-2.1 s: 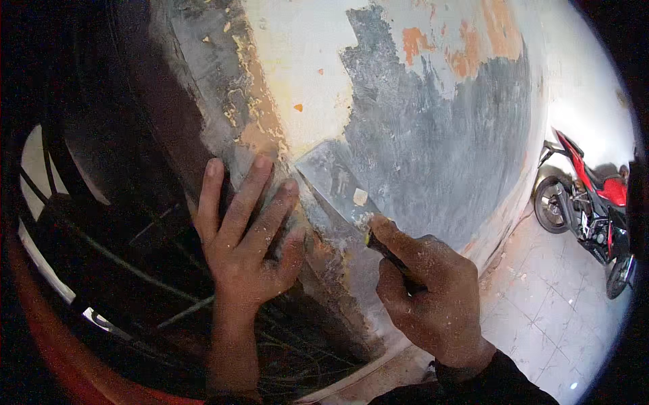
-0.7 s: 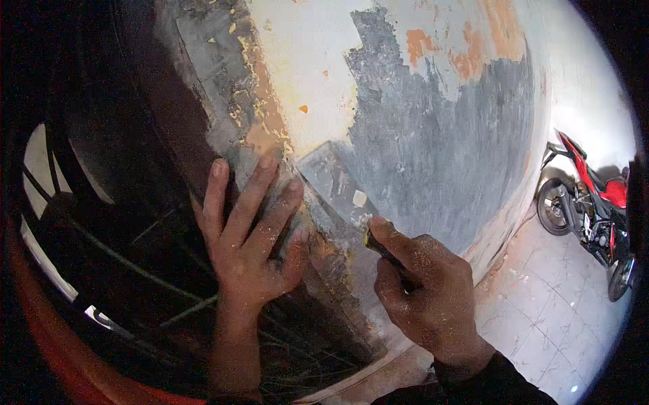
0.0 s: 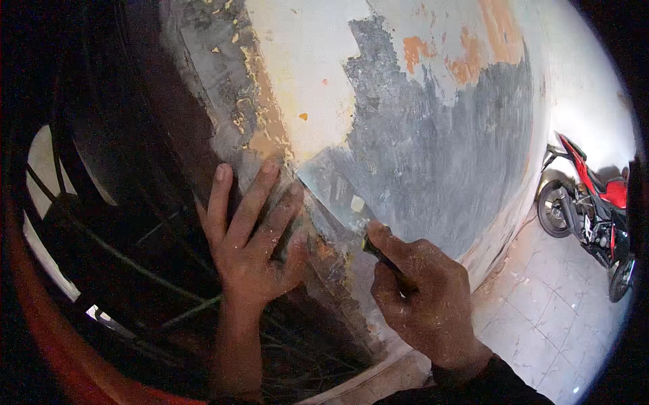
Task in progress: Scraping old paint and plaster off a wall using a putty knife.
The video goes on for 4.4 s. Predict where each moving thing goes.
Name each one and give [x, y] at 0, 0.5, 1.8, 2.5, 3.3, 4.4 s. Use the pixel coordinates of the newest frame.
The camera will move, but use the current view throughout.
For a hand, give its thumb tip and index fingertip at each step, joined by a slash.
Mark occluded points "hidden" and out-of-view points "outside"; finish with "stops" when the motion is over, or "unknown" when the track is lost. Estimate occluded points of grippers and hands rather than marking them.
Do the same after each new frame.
metal putty knife with black and yellow handle: [354, 214] [358, 226] [363, 219] [362, 233] [361, 213] [361, 217]
right hand: [386, 279]/[374, 232] [381, 293]/[377, 240] [393, 279]/[383, 233] [391, 286]/[379, 243] [393, 275]/[383, 228] [392, 275]/[380, 232]

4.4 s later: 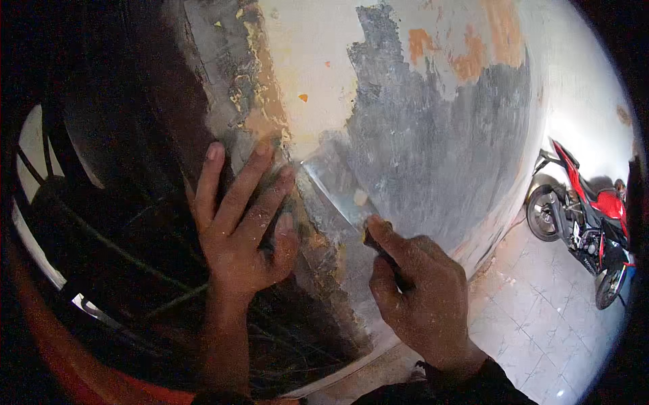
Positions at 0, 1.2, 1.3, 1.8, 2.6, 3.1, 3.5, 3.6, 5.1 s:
metal putty knife with black and yellow handle: [355, 206] [350, 202] [359, 230] [358, 212] [349, 198] [359, 229] [361, 246] [355, 232] [341, 206]
left hand: [279, 212]/[283, 176] [277, 215]/[281, 176] [280, 215]/[284, 176] [278, 212]/[278, 174] [279, 212]/[279, 173] [281, 212]/[282, 176] [280, 214]/[279, 178] [280, 214]/[280, 177] [277, 215]/[270, 165]
right hand: [384, 267]/[374, 222] [372, 266]/[366, 221] [381, 285]/[376, 244] [385, 272]/[377, 233] [382, 265]/[370, 219] [387, 283]/[378, 242] [385, 290]/[376, 247] [382, 285]/[373, 240] [380, 269]/[364, 226]

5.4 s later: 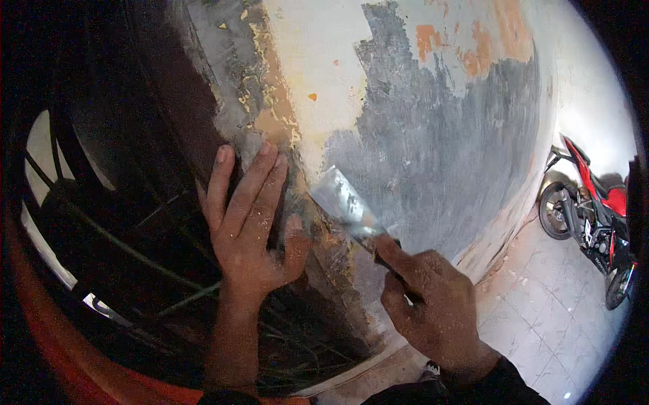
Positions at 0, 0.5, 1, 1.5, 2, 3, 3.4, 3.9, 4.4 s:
metal putty knife with black and yellow handle: [362, 226] [345, 207] [360, 236] [350, 197] [353, 205] [360, 197] [368, 203] [376, 232] [366, 195]
right hand: [398, 282]/[382, 240] [382, 275]/[368, 226] [388, 286]/[375, 243] [388, 264]/[374, 217] [385, 267]/[374, 223] [395, 262]/[382, 215] [405, 262]/[388, 220] [411, 281]/[393, 240] [395, 259]/[384, 213]

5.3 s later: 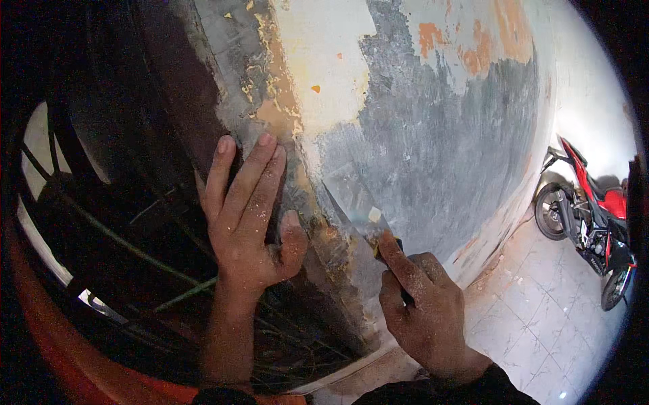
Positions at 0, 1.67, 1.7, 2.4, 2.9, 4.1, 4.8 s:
metal putty knife with black and yellow handle: [369, 223] [364, 196] [362, 206] [361, 198] [350, 212] [346, 220] [336, 205]
left hand: [286, 210]/[276, 154] [290, 209]/[277, 153] [287, 210]/[274, 153] [298, 214]/[284, 157] [398, 293]/[351, 240] [376, 262]/[333, 232] [370, 256]/[328, 225]
right hand: [386, 277]/[383, 232] [389, 265]/[378, 221] [389, 271]/[379, 229] [383, 264]/[377, 215] [383, 269]/[362, 226] [348, 142]/[308, 104] [352, 136]/[309, 108]

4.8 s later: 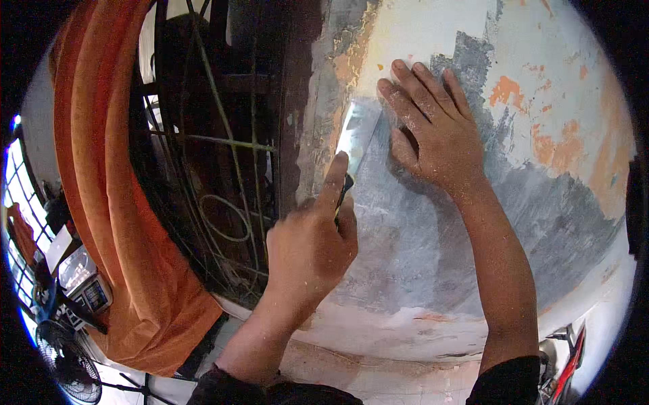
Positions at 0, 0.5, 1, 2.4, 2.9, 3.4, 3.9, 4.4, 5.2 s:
metal putty knife with black and yellow handle: [350, 157] [347, 162] [343, 176] [350, 149] [343, 180] [343, 177] [345, 182] [334, 215] [340, 214]
left hand: [343, 212]/[334, 164] [339, 213]/[333, 159] [336, 225]/[328, 178] [338, 206]/[330, 152] [337, 225]/[329, 170] [338, 225]/[330, 175] [341, 229]/[331, 179] [333, 254]/[326, 213] [339, 259]/[330, 220]

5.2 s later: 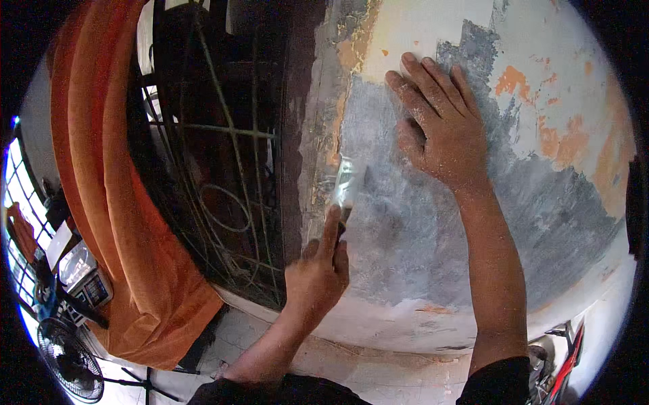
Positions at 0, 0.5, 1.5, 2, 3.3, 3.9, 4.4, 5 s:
metal putty knife with black and yellow handle: [343, 202] [345, 235] [341, 229] [346, 227] [348, 218] [341, 239] [342, 230] [348, 218]
left hand: [341, 248]/[333, 208] [341, 276]/[335, 235] [338, 270]/[332, 229] [343, 268]/[336, 228] [345, 256]/[338, 214] [336, 275]/[331, 238] [333, 273]/[331, 233] [341, 257]/[339, 218]
right hand: [408, 123]/[392, 77] [409, 125]/[395, 78] [392, 168]/[377, 128] [381, 199]/[369, 169] [382, 201]/[377, 167] [385, 201]/[381, 167] [384, 199]/[380, 167] [385, 197]/[383, 162]

